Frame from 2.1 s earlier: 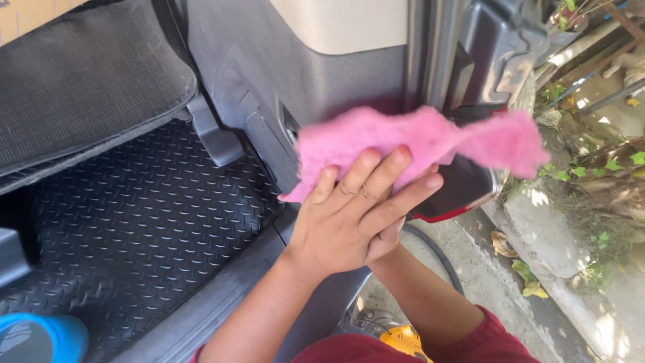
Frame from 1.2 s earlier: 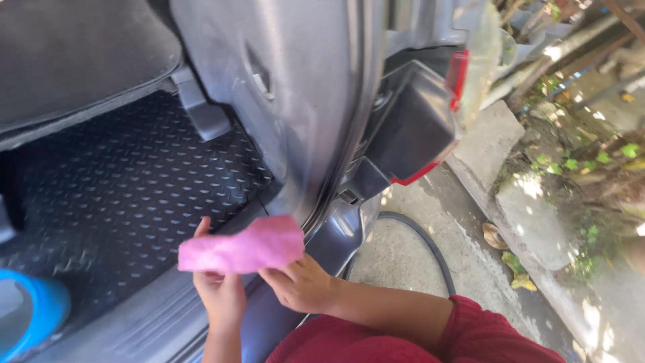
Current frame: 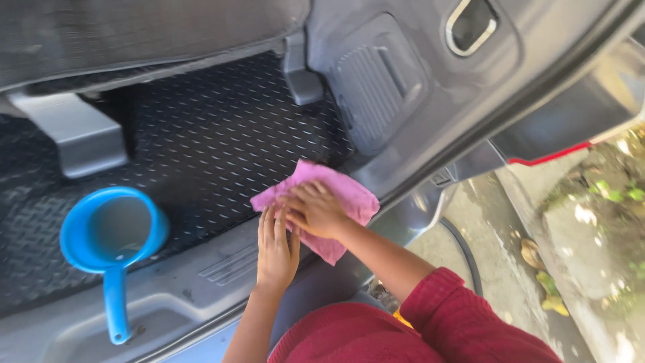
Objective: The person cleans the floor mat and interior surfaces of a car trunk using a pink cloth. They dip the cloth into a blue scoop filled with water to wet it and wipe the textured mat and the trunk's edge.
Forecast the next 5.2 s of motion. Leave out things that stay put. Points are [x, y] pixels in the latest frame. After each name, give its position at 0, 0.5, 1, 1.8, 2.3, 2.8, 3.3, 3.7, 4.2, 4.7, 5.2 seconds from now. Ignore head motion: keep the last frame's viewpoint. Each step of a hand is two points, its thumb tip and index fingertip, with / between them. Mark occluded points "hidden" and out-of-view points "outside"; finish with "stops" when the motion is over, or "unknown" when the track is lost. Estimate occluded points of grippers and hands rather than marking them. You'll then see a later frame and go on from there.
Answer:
pink cloth: [317, 207] [338, 197] [289, 226] [269, 194] [273, 133] [309, 157] [268, 224] [377, 284] [463, 315] [515, 317] [518, 308]
left hand: [296, 227]/[285, 206] [336, 229]/[329, 207] [275, 241]/[265, 220] [252, 222]/[241, 224] [248, 215]/[243, 222] [245, 212]/[242, 219] [248, 249]/[224, 222] [351, 294]/[344, 281] [459, 314]/[462, 307] [501, 305]/[505, 302] [505, 286]/[511, 287]
right hand: [288, 216]/[283, 201] [318, 222]/[311, 203] [273, 250]/[257, 226] [247, 208]/[235, 192] [252, 141]/[245, 124] [287, 183]/[292, 161] [287, 217]/[280, 215] [363, 280]/[356, 267] [480, 311]/[476, 302] [549, 323]/[523, 308] [526, 332]/[540, 316]

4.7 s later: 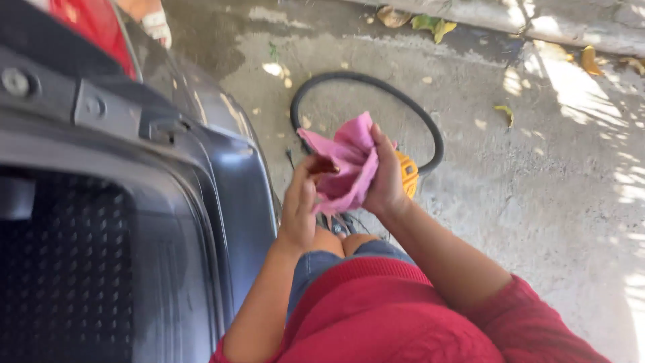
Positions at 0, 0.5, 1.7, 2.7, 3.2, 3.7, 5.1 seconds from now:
pink cloth: [345, 163] [345, 148] outside outside outside outside [338, 91]
left hand: [310, 186]/[328, 162] [313, 153]/[317, 146] outside outside outside outside [328, 97]/[320, 96]
right hand: [371, 130]/[349, 142] [373, 151]/[369, 127] outside outside outside outside [330, 87]/[332, 80]

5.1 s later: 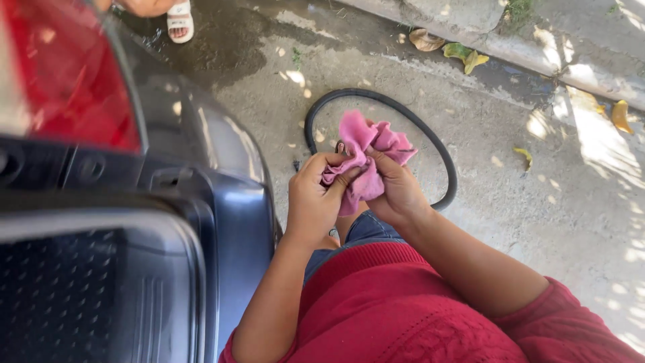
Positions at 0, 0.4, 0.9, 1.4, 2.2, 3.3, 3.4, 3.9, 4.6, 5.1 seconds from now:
pink cloth: [368, 156] [299, 244] [223, 279] outside [75, 293] outside outside outside outside outside
blue plastic water scoop: hidden outside outside outside outside outside outside outside [33, 340] [47, 304]
left hand: [358, 168]/[348, 163] [270, 249]/[285, 254] [217, 309]/[204, 303] outside outside outside outside outside outside [61, 339]/[98, 338]
right hand: [360, 147]/[363, 137] [303, 235]/[293, 227] [223, 272]/[227, 273] [129, 355]/outside [92, 329]/[81, 281] outside outside outside outside outside

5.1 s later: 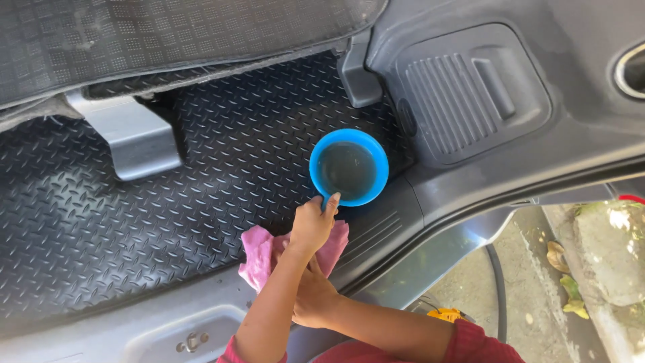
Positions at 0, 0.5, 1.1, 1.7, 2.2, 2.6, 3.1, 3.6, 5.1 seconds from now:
pink cloth: [287, 254] [265, 220] [240, 148] [230, 102] [270, 104] [213, 130] [241, 105] [261, 131] [218, 129]
left hand: [337, 195]/[333, 213] [211, 229]/[213, 220] [155, 235]/[149, 232] [138, 226]/[131, 222] [138, 226]/[132, 223] [143, 227]/[135, 224] [141, 225]/[132, 223] [144, 223]/[134, 221] [147, 224]/[137, 223]
right hand: [269, 304]/[268, 253] [239, 252]/[248, 219] [203, 159]/[224, 138] [189, 99]/[206, 86] [227, 91]/[250, 83] [186, 145]/[193, 127] [198, 103]/[213, 92] [228, 128]/[247, 113] [185, 140]/[195, 121]

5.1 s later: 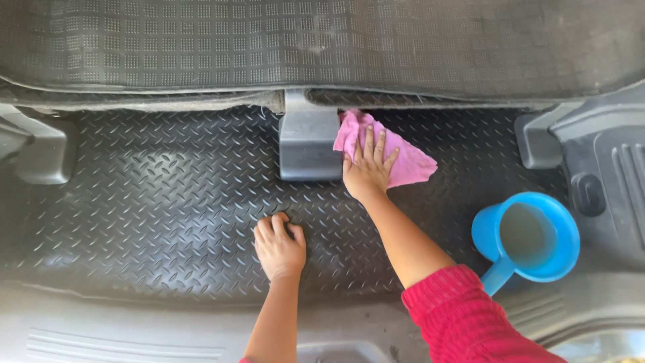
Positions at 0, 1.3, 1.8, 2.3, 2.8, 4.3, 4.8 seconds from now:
pink cloth: [381, 151] [253, 184] [273, 136] [247, 122] [209, 140] [230, 155] [173, 128]
left hand: [289, 227]/[283, 225] [199, 229]/[181, 203] [198, 231]/[178, 203] [198, 232]/[180, 204] [199, 233]/[181, 204] stops
right hand: [347, 154]/[357, 136] [221, 201]/[228, 169] [241, 120]/[268, 107] [203, 113]/[218, 130] [174, 150]/[191, 127] [207, 173]/[210, 148] [127, 130]/[149, 117]

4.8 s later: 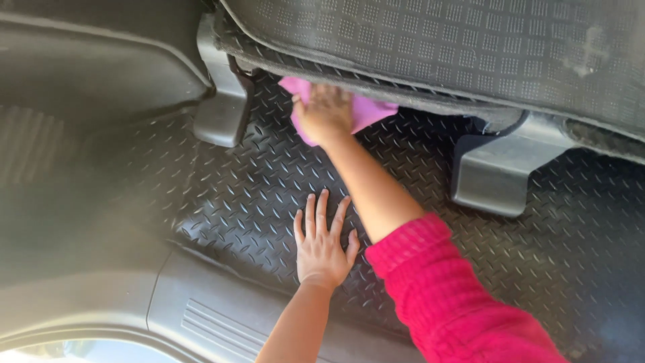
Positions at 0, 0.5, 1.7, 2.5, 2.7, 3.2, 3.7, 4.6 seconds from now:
pink cloth: [335, 109] [337, 148] [316, 146] [314, 115] [325, 145] [469, 261] [442, 244] [304, 245]
left hand: [354, 233]/[346, 200] [357, 232]/[348, 199] [356, 233]/[348, 201] [356, 233]/[347, 203] [352, 232]/[348, 204] [326, 235]/[329, 217] [238, 241]/[233, 232] [237, 241]/[234, 233]
right hand: [296, 101]/[310, 90] [308, 170]/[304, 129] [293, 173]/[285, 146] [274, 128]/[283, 100] [296, 166]/[298, 137] [436, 274]/[447, 243] [402, 230]/[436, 213] [261, 276]/[261, 262]

